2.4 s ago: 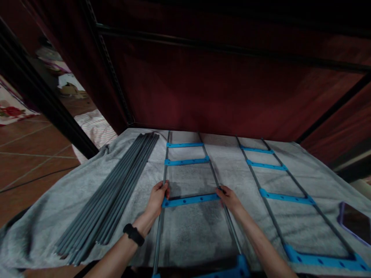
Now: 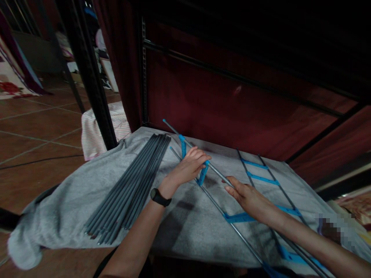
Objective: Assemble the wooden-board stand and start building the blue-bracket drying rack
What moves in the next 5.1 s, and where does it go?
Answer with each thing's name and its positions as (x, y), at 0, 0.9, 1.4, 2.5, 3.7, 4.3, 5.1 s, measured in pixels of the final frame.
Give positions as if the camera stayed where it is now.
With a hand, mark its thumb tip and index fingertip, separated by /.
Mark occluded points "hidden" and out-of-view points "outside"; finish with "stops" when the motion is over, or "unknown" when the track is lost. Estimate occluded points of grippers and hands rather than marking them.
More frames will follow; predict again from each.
ladder-like rack side frame with blue brackets: (239, 218) (254, 245) (255, 250) outside outside outside (222, 228)
left hand: (203, 166)/(212, 161) (212, 164)/(206, 169) (211, 163)/(206, 168) (197, 155)/(207, 176) (194, 157)/(209, 177) (194, 160)/(206, 183) (175, 151)/(169, 148)
right hand: (227, 189)/(222, 185) (235, 202)/(234, 214) (240, 204)/(239, 216) (235, 255)/outside unknown

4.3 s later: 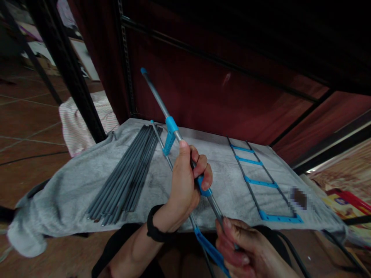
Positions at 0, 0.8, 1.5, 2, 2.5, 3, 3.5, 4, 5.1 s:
ladder-like rack side frame with blue brackets: (211, 249) (214, 198) (193, 183) (198, 177) stops
left hand: (184, 140)/(195, 160) (167, 139)/(161, 136) (175, 159)/(175, 159) (180, 156)/(179, 154) (176, 162)/(175, 158) (175, 167)/(174, 163) (172, 163)/(170, 161) (150, 164)/(149, 164) (205, 170)/(207, 166)
right hand: (225, 221)/(232, 249) (241, 156)/(242, 167) (213, 173)/(211, 171) (214, 174)/(211, 166) (212, 176)/(211, 168) (213, 178)/(211, 174) (214, 177)/(211, 173) (214, 177)/(212, 173) (215, 165)/(210, 164)

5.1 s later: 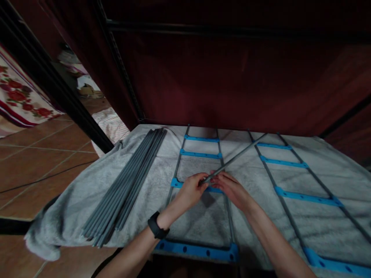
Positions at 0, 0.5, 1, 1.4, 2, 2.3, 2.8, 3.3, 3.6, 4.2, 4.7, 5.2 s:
ladder-like rack side frame with blue brackets: (198, 188) (198, 188) (201, 188) (203, 189) (203, 191) (203, 191) (201, 198) (200, 218) stops
gray metal rod: (235, 158) (282, 158) (299, 169) (292, 167) (281, 158) (279, 155) (306, 174) (298, 170) (294, 163) (276, 140) (276, 136) (272, 114)
left hand: (207, 183)/(211, 177) (196, 175)/(198, 171) (198, 190)/(204, 190) (201, 190)/(208, 190) (202, 191)/(208, 193) (202, 192)/(208, 194) (200, 200)/(209, 200) (204, 224)/(211, 219) (195, 185)/(198, 171) (188, 180)/(192, 168) stops
right hand: (220, 176)/(214, 174) (272, 159)/(276, 157) (290, 161)/(297, 160) (275, 160)/(279, 161) (249, 165)/(258, 177) (244, 165)/(255, 176) (304, 159)/(308, 178) (282, 161)/(285, 178) (277, 154)/(281, 169) (244, 144)/(253, 157) (241, 145)/(251, 156) (231, 145)/(241, 153)

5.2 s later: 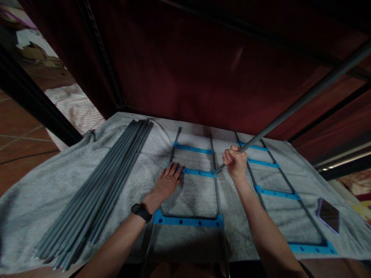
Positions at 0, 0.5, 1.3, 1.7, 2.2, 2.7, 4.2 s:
gray metal rod: (272, 124) (330, 90) (294, 97) (319, 92) (303, 86) (270, 111) (255, 115)
left hand: (178, 180)/(182, 168) (177, 179)/(182, 167) (178, 180)/(182, 168) (178, 180)/(183, 168) (177, 180)/(182, 168) (176, 181)/(180, 168) (126, 163)/(125, 161)
right hand: (229, 150)/(236, 158) (236, 145)/(238, 155) (228, 146)/(234, 155) (230, 147)/(235, 156) (227, 148)/(228, 156) (225, 149)/(227, 156) (232, 192)/(233, 181)

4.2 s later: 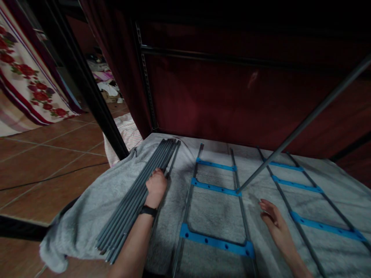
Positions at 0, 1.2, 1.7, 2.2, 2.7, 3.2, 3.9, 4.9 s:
gray metal rod: hidden hidden (327, 139) (315, 124) (295, 115) (286, 105) (289, 110) (278, 106)
left hand: (160, 175)/(159, 173) (205, 193)/(207, 183) (199, 193)/(205, 186) stops

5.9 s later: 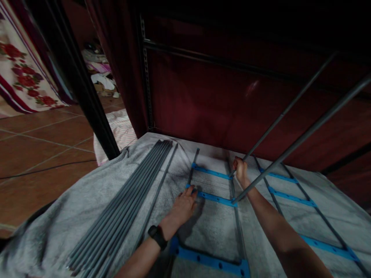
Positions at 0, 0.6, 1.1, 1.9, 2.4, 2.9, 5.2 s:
ladder-like rack side frame with blue brackets: (210, 260) (209, 260) (178, 259) (179, 249) (190, 238) (189, 237) (141, 223)
gray metal rod: (296, 144) (296, 144) (295, 170) (261, 192) (256, 205) (256, 205) (227, 198)
gray metal rod: (282, 115) (291, 127) (274, 140) (246, 168) (246, 180) (246, 180) (221, 174)
left hand: (194, 203)/(198, 191) (187, 197)/(189, 193) (170, 185)/(167, 189) (188, 170)/(184, 160) (186, 175)/(185, 167) (159, 188)/(162, 183) (169, 178)/(170, 179)
right hand: (235, 158)/(238, 164) (241, 226)/(238, 213) (216, 215)/(214, 204) (193, 265)/(185, 244) (190, 268)/(182, 248) (187, 266)/(180, 246) (183, 259)/(172, 248)

